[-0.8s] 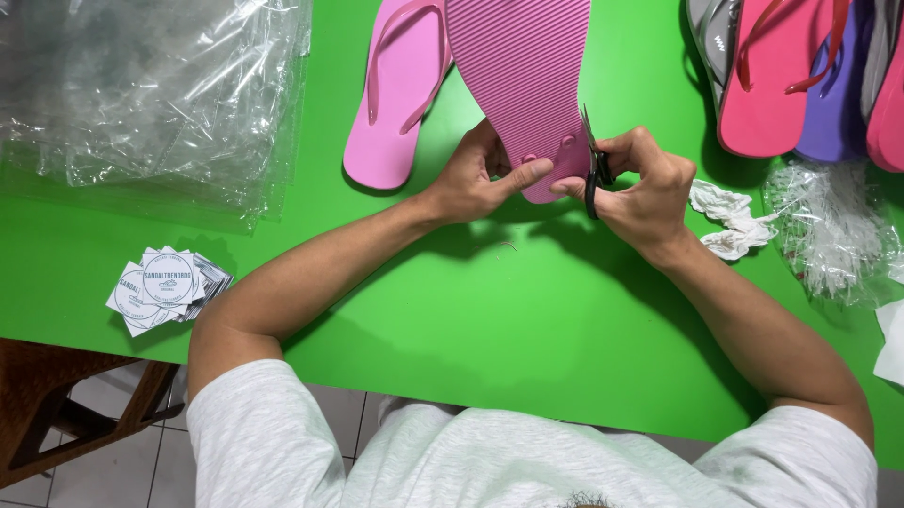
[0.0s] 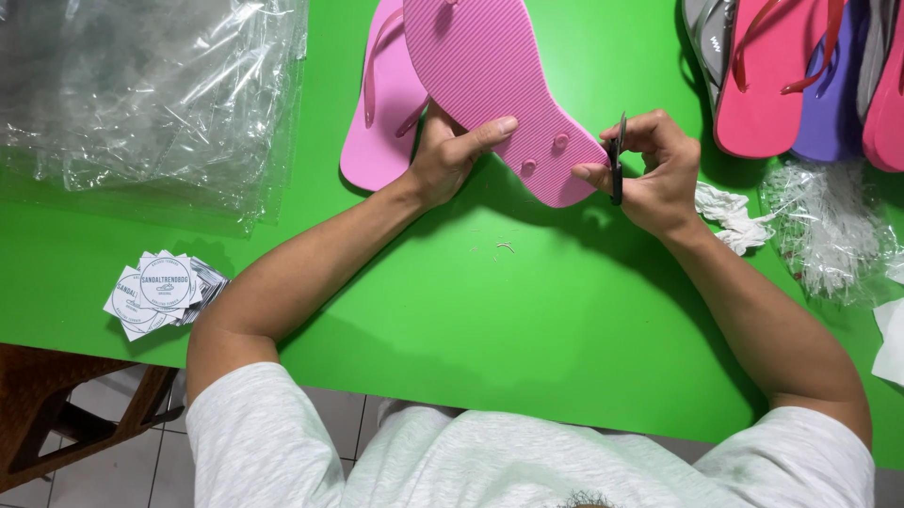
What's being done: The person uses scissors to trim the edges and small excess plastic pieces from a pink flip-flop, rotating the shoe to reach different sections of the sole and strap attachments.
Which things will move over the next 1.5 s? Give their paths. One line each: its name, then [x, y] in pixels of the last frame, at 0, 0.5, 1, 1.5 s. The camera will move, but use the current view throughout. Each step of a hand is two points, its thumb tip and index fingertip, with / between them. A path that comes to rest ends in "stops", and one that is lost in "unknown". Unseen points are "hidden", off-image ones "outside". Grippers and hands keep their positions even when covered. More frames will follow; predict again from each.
black-handled scissors: [617, 159] [635, 147] [627, 148] [629, 153]
left hand: [509, 122]/[504, 120] [507, 120]/[508, 82] [500, 108]/[514, 82] [513, 119]/[524, 107]
right hand: [579, 172]/[611, 138] [593, 147]/[640, 113] [588, 149]/[638, 118] [582, 171]/[613, 136]

